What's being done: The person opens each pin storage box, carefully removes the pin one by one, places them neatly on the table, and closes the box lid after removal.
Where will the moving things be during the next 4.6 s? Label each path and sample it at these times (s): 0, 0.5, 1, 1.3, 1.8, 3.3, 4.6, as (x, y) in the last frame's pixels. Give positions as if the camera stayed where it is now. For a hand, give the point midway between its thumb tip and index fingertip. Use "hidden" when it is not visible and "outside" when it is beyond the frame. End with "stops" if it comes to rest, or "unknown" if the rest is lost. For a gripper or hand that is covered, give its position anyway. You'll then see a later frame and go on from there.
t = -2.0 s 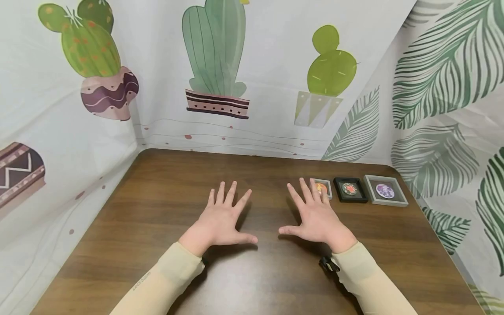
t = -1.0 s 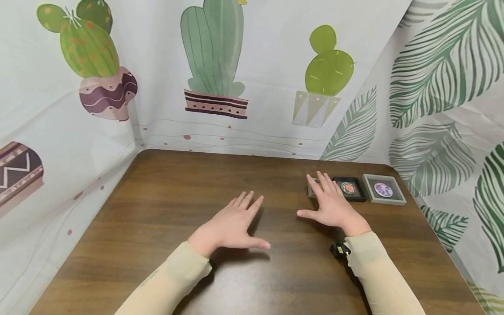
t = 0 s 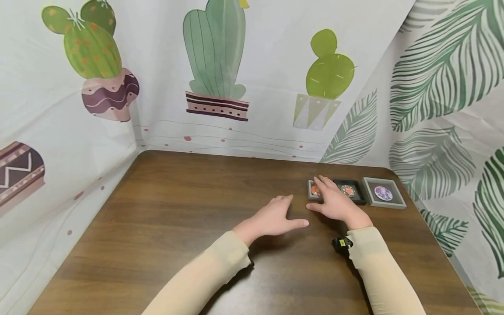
small gray pin box: (317, 190) (318, 191) (318, 191) (317, 192) (310, 193) (282, 203) (268, 218)
round orange pin: (316, 189) (316, 189) (316, 191) (315, 192) (309, 193) (281, 203) (268, 217)
left hand: (293, 207) (303, 202) (307, 201) (308, 202) (299, 202) (265, 204) (248, 208)
right hand: (305, 191) (307, 188) (307, 189) (307, 191) (301, 193) (274, 202) (260, 216)

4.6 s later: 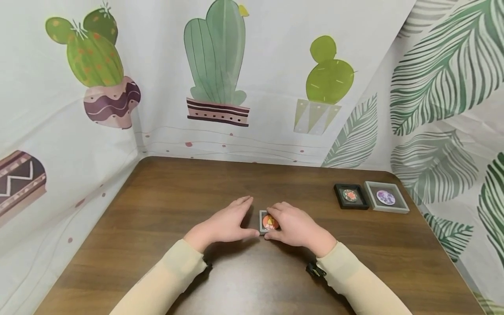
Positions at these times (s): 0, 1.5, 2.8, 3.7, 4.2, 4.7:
small gray pin box: (270, 223) (266, 230) stops
round orange pin: (270, 222) (266, 230) stops
left hand: (250, 213) (252, 228) (251, 232) (249, 236) stops
right hand: (261, 222) (261, 229) (264, 231) stops

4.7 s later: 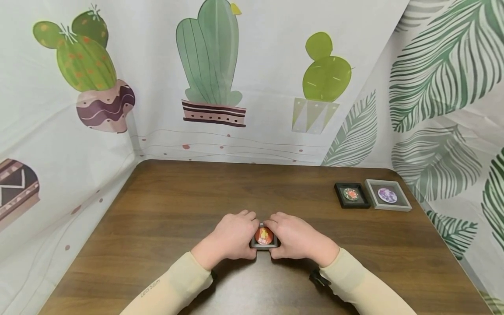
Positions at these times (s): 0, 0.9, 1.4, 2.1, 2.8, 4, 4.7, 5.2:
right hand: (263, 236) (263, 236) (263, 236) (263, 235) (262, 235) (260, 231) (262, 226) (262, 218)

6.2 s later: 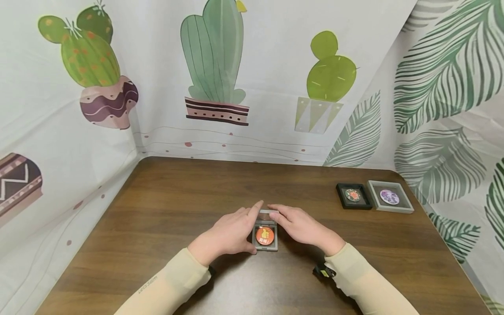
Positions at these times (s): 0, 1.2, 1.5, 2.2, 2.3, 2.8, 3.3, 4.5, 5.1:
right hand: (264, 210) (264, 213) (264, 220) (266, 223) stops

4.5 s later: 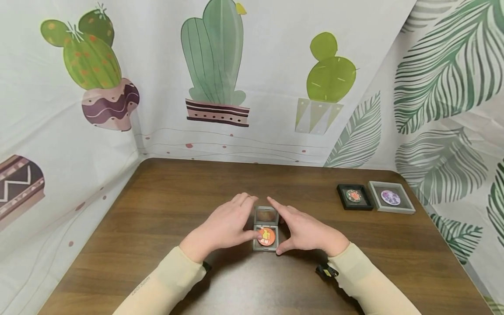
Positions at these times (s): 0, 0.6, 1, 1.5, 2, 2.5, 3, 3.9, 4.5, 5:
left hand: (254, 217) (255, 220) (258, 227) (261, 233) (258, 238) stops

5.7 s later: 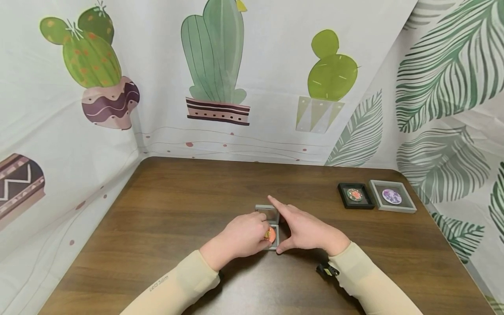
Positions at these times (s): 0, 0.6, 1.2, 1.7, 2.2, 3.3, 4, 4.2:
round orange pin: (269, 234) (269, 235) (269, 235) (267, 234) (265, 230) (238, 200) (208, 185) (200, 183)
left hand: (257, 239) (257, 238) (257, 238) (256, 238) (255, 233) (230, 204) (203, 188) (197, 185)

